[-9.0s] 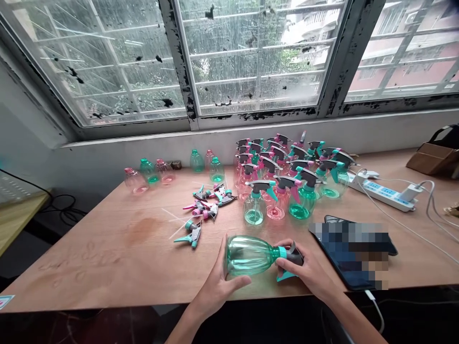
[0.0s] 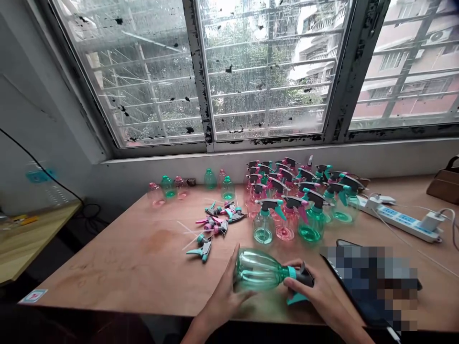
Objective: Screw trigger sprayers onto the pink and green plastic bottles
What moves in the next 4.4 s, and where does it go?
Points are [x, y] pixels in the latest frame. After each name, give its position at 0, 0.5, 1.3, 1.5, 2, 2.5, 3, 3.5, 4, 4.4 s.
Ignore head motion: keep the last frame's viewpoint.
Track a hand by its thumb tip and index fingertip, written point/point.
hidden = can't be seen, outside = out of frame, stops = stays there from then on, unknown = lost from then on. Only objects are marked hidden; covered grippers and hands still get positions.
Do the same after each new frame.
left hand: [259, 295]/[238, 244] [263, 296]/[242, 243] [258, 280]/[256, 256] [257, 280]/[256, 258] [255, 279]/[255, 259] [257, 285]/[254, 258] [259, 284]/[253, 254] [263, 292]/[243, 245] [265, 298]/[237, 242] [265, 293]/[245, 246]
right hand: [285, 277]/[284, 271] [289, 282]/[288, 272] [293, 287]/[293, 275] [293, 287]/[293, 275] [293, 286]/[293, 275] [292, 288]/[292, 276] [291, 289]/[291, 277] [291, 290]/[291, 276] [292, 288]/[291, 273] [292, 285]/[291, 271]

